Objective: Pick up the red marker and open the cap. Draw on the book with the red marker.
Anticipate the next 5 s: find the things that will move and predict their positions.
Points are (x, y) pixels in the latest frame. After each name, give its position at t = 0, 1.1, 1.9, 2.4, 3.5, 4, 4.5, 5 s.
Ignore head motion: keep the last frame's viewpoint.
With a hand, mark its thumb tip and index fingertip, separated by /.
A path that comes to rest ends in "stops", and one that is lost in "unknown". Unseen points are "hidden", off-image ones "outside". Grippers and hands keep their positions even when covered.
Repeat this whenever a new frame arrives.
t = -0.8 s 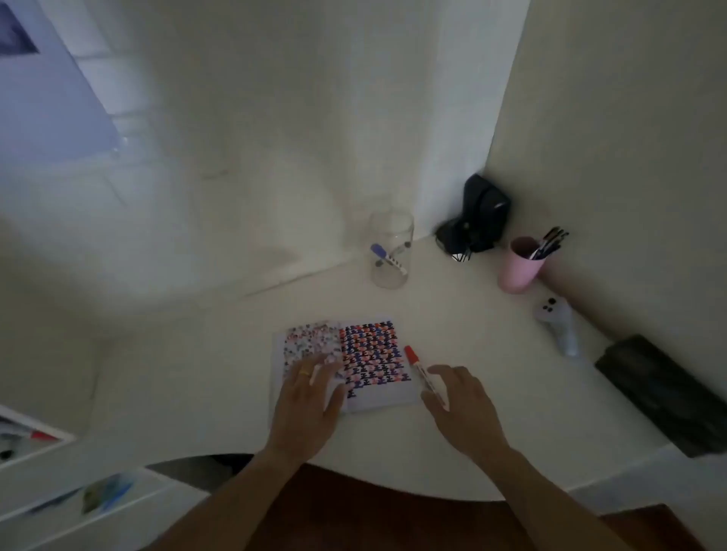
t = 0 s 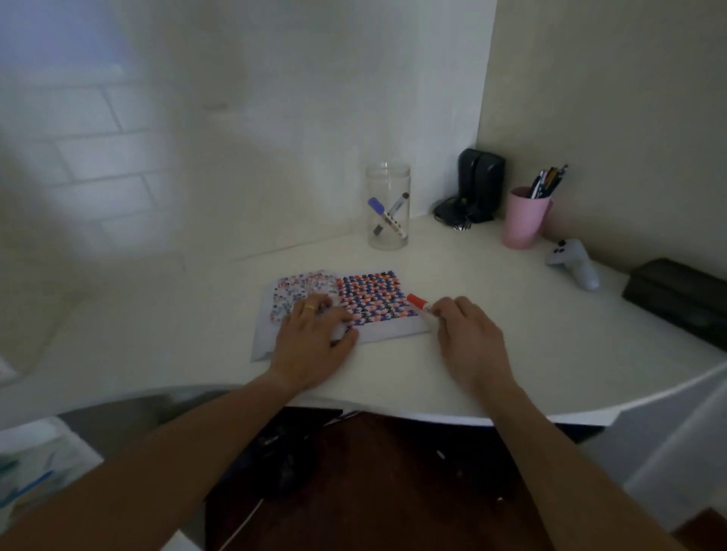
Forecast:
red marker with white barrel: (433, 311) (376, 289) (378, 263) (416, 248) (389, 305) stops
red marker cap: (416, 301) (372, 316) (350, 277) (335, 262) (347, 302) stops
left hand: (352, 330)/(347, 321) (346, 268)/(348, 273) (352, 275)/(349, 286) (334, 263)/(340, 277) (347, 308)/(354, 307) stops
right hand: (446, 325)/(439, 314) (372, 271)/(373, 286) (369, 260)/(369, 282) (407, 246)/(397, 249) (366, 317)/(364, 313) (371, 317)/(370, 315) stops

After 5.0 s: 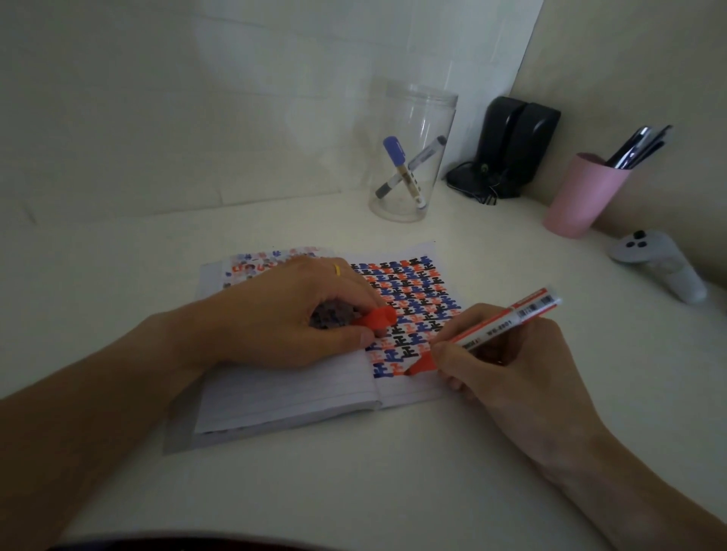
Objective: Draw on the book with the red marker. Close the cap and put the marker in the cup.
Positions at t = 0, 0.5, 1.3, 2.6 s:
red marker with white barrel: (485, 331) (461, 245) (440, 243) (467, 107)
red marker cap: (378, 319) (379, 313) (351, 242) (423, 154)
left hand: (377, 332)/(392, 321) (378, 306)/(383, 319) (352, 250)/(351, 234) (363, 258)/(370, 268)
right hand: (434, 352)/(433, 352) (429, 240)/(426, 233) (432, 245)/(419, 235) (467, 106)/(517, 61)

